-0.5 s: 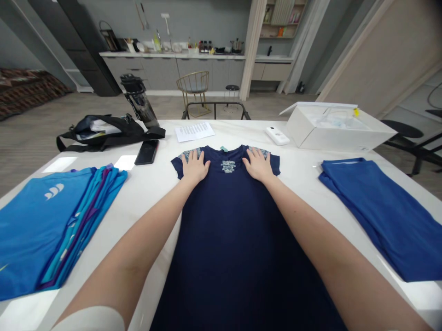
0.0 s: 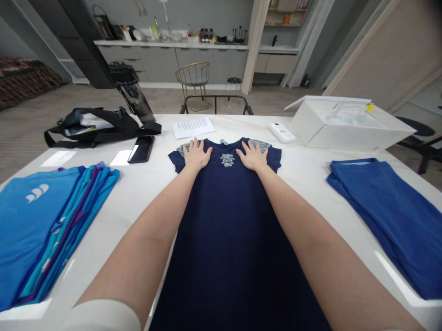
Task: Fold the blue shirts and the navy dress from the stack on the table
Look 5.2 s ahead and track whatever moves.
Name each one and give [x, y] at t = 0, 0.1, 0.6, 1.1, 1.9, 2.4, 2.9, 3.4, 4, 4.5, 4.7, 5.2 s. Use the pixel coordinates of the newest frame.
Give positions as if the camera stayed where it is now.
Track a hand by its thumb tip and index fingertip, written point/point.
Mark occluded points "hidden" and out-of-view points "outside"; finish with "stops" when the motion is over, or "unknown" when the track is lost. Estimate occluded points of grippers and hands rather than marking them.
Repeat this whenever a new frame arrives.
navy dress with patterned shoulders: [232, 221] [232, 221] [232, 221] [236, 219] [233, 221] [228, 224] [225, 220] [223, 221] [220, 211] [218, 215] [216, 222] [218, 223]
left hand: [211, 148]/[203, 140] [214, 150]/[207, 141] [214, 165]/[208, 153] [242, 145]/[242, 143] [243, 129]/[248, 127] [224, 157]/[216, 160] [212, 145]/[212, 148] [224, 184]/[227, 178] [263, 275]/[268, 262] [301, 323]/[298, 313] outside/[306, 324] outside
right hand: [238, 148]/[243, 142] [243, 148]/[248, 142] [274, 157]/[280, 153] [281, 153]/[283, 152] [265, 136]/[273, 140] [237, 145]/[235, 141] [237, 140]/[240, 141] [241, 185]/[241, 182] [282, 272]/[281, 266] [308, 323]/[305, 295] [302, 316]/[303, 301] outside

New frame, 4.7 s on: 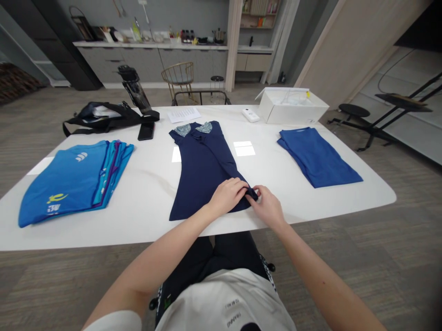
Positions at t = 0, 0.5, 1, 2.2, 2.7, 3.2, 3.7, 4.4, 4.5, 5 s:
left hand: [245, 189]/[248, 189] [218, 210]/[219, 211] [225, 202]/[227, 202] [195, 157]/[196, 155] [202, 129]/[197, 129] [201, 128]/[197, 126] [195, 129]/[193, 123] [177, 131]/[173, 128] [177, 130]/[171, 128] [176, 131]/[172, 135]
right hand: [251, 195]/[252, 191] [252, 209]/[243, 206] [247, 203]/[245, 202] [232, 168]/[232, 171] [222, 148]/[221, 147] [218, 151]/[220, 150] [213, 155]/[218, 144] [209, 140]/[210, 140] [205, 135]/[206, 135] [189, 127]/[189, 125]

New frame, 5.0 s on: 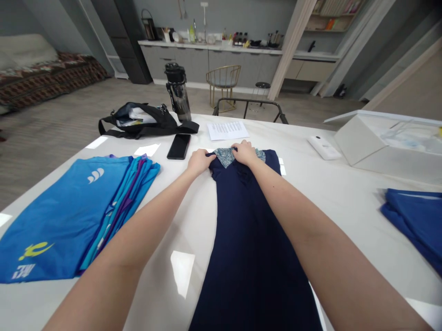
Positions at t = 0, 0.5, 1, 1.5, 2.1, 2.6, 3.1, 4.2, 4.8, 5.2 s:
navy dress with patterned shoulders: [250, 228] [274, 237] [265, 241] [264, 236] [269, 247] [275, 256] [282, 280] [285, 282] [289, 290] [283, 276]
left hand: [215, 156]/[210, 160] [275, 132]/[271, 137] [253, 156]/[254, 149] [250, 150]/[247, 152] [259, 175]/[257, 170] [247, 288]/[234, 282] outside outside outside outside
right hand: [233, 151]/[232, 147] [264, 141]/[262, 140] [269, 167]/[274, 174] [272, 165]/[270, 167] [278, 170]/[279, 162] [261, 262]/[248, 250] [266, 304]/[259, 293] outside outside outside

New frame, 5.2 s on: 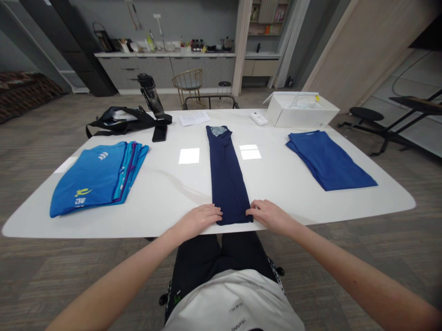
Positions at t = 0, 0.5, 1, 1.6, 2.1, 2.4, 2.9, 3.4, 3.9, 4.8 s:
navy dress with patterned shoulders: [227, 173] [227, 178] [226, 178] [223, 163] [222, 161] [222, 154] [221, 138] [221, 145] stops
left hand: [216, 221]/[224, 222] [214, 229]/[224, 229] [215, 229]/[226, 228] [216, 170]/[217, 171] [222, 169]/[221, 170] [219, 157]/[219, 158] [215, 121]/[215, 120] [211, 128]/[207, 120] [216, 139]/[215, 132] [220, 163]/[221, 154]
right hand: [254, 214]/[247, 215] [258, 223]/[247, 224] [255, 224]/[241, 224] [239, 169]/[236, 169] [227, 169]/[233, 173] [229, 158]/[230, 160] [224, 121]/[224, 123] [226, 129]/[230, 122] [225, 137]/[226, 134] [223, 159]/[223, 150]

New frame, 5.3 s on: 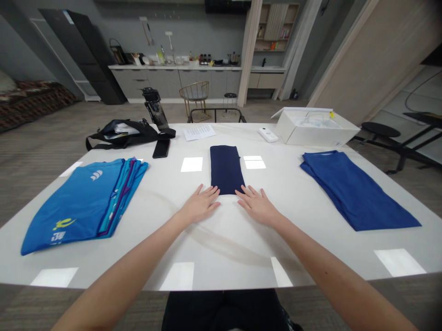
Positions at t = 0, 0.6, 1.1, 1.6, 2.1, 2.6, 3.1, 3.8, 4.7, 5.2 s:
navy dress with patterned shoulders: [226, 169] [226, 169] [226, 169] [226, 169] [226, 169] [227, 176] [232, 206] [233, 216] [236, 215] [305, 186]
left hand: [219, 201]/[222, 191] [217, 173]/[223, 168] [223, 152]/[221, 147] [225, 172]/[225, 163] [214, 205]/[223, 200] [214, 195]/[209, 198] [214, 233]/[210, 243] [217, 183]/[214, 176] [221, 180]/[221, 179] [291, 161]/[290, 153]
right hand: [238, 200]/[236, 191] [241, 175]/[234, 171] [227, 153]/[229, 147] [227, 170]/[227, 160] [243, 202]/[234, 197] [244, 196]/[248, 202] [254, 237]/[264, 246] [241, 183]/[243, 179] [247, 184]/[247, 181] [351, 174]/[351, 174]

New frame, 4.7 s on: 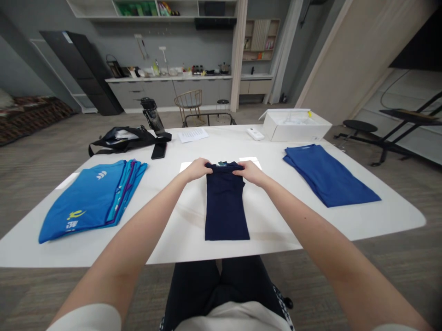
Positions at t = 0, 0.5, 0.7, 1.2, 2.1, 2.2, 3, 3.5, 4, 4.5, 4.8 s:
navy dress with patterned shoulders: [226, 200] [267, 163] [324, 160] [387, 206] [317, 171] [318, 170] [326, 171] [326, 171] [326, 171] hidden hidden
left hand: [211, 171]/[212, 171] [255, 144]/[256, 139] [318, 138]/[315, 131] [360, 183]/[355, 180] [295, 155]/[290, 149] [296, 155]/[293, 147] [319, 198]/[323, 195] [242, 198]/[245, 200] [140, 215]/[146, 216] [96, 215]/[98, 215] [91, 215]/[97, 215]
right hand: [234, 173]/[234, 171] [297, 150]/[299, 151] [379, 140]/[382, 140] [412, 177]/[411, 172] [314, 152]/[315, 147] [316, 152]/[318, 146] [336, 190]/[335, 183] [262, 197]/[259, 199] [170, 207]/[170, 211] [109, 201]/[106, 202] [105, 201]/[107, 202]

